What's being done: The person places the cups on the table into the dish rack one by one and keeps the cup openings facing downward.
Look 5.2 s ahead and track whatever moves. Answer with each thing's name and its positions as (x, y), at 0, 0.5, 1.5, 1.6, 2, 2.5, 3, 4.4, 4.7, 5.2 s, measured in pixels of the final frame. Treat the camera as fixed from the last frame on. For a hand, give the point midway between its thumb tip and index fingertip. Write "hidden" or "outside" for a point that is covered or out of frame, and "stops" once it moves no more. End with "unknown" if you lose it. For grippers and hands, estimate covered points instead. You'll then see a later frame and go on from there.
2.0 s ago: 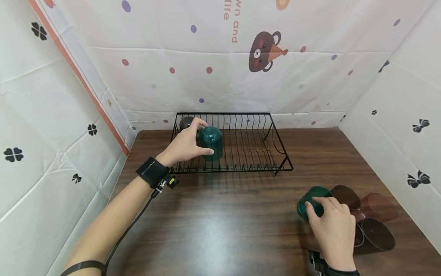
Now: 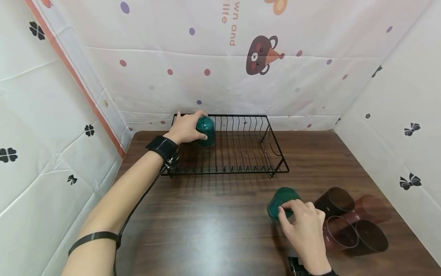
teal plastic cup: (283, 203) (277, 204) (257, 208) (252, 210) (234, 213) (223, 216) (218, 219) (219, 222) (220, 222) (220, 217)
left hand: (208, 126) (210, 125) (206, 124) (206, 126) (212, 184) (214, 213) (223, 227) (224, 230) (224, 229) (222, 225)
right hand: (283, 213) (277, 215) (259, 221) (255, 222) (238, 227) (226, 232) (224, 217) (220, 221) (220, 222) (224, 220)

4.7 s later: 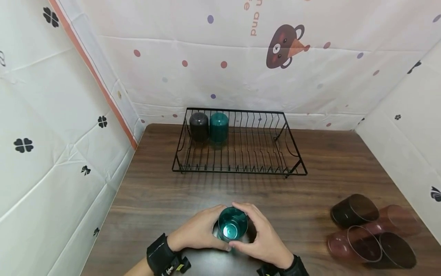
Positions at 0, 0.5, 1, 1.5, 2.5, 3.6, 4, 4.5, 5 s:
teal plastic cup: (233, 225) (233, 220) (228, 212) (228, 209) (233, 212) (228, 204) stops
left hand: (237, 232) (235, 228) (233, 219) (226, 216) (229, 216) (216, 204) (213, 204) stops
right hand: (233, 225) (238, 223) (236, 219) (231, 213) (236, 213) (244, 206) stops

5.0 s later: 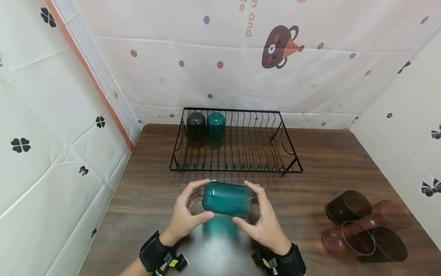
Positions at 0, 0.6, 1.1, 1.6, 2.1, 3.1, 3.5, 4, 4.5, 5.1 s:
teal plastic cup: (227, 199) (227, 199) (228, 201) (234, 202) (240, 204) (243, 195) (241, 173) (238, 147) (240, 136) (242, 131)
left hand: (210, 198) (211, 198) (218, 197) (234, 199) (245, 202) (248, 193) (245, 168) (242, 138) (245, 129) (248, 124)
right hand: (241, 202) (241, 202) (236, 207) (232, 210) (233, 208) (240, 201) (239, 203) (236, 209) (235, 222) (272, 231)

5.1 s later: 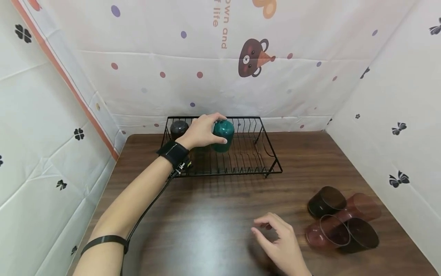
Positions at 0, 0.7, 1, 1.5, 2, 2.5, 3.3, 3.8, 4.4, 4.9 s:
teal plastic cup: (223, 136) (220, 133) (219, 133) (219, 133) (218, 132) (217, 133) (216, 133) stops
pink plastic cup: (327, 232) (327, 232) (327, 232) (323, 233) (321, 231) (318, 229) (304, 226) (282, 221) (253, 217) (234, 216)
left hand: (228, 129) (224, 127) (223, 128) (222, 129) (220, 126) (220, 125) (219, 125) (216, 132) (219, 148) (224, 191)
right hand: (254, 230) (285, 230) (301, 232) (324, 240) (322, 237) (319, 234) (305, 231) (284, 231) (253, 230) (235, 230)

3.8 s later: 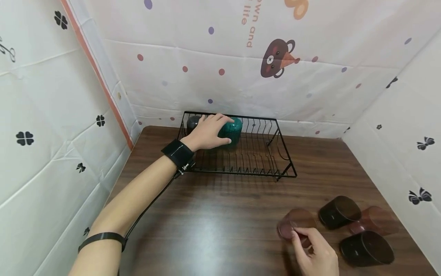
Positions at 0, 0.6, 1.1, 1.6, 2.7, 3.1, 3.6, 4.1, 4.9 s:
pink plastic cup: (296, 225) (267, 218) (249, 215) (237, 215) (229, 214) (229, 214) (229, 210) (228, 202) (230, 200)
left hand: (234, 131) (237, 146) (241, 190) (226, 214) (228, 222) (227, 224) (229, 218) (230, 210) (229, 207)
right hand: (297, 235) (267, 231) (248, 230) (236, 230) (235, 216) (230, 214) (232, 211) (233, 203) (236, 202)

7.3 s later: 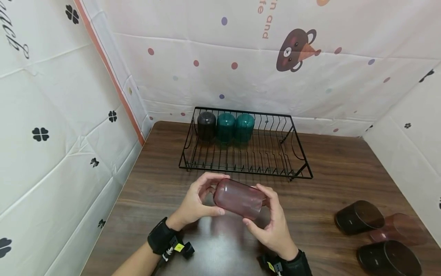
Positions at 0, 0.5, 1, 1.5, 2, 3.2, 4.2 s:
pink plastic cup: (240, 199) (240, 201) (243, 201) (250, 203) (253, 199) (263, 164) (270, 138)
left hand: (225, 194) (228, 193) (243, 196) (255, 201) (260, 196) (268, 158) (279, 131)
right hand: (251, 204) (246, 207) (245, 209) (245, 207) (249, 202) (276, 204) (336, 218)

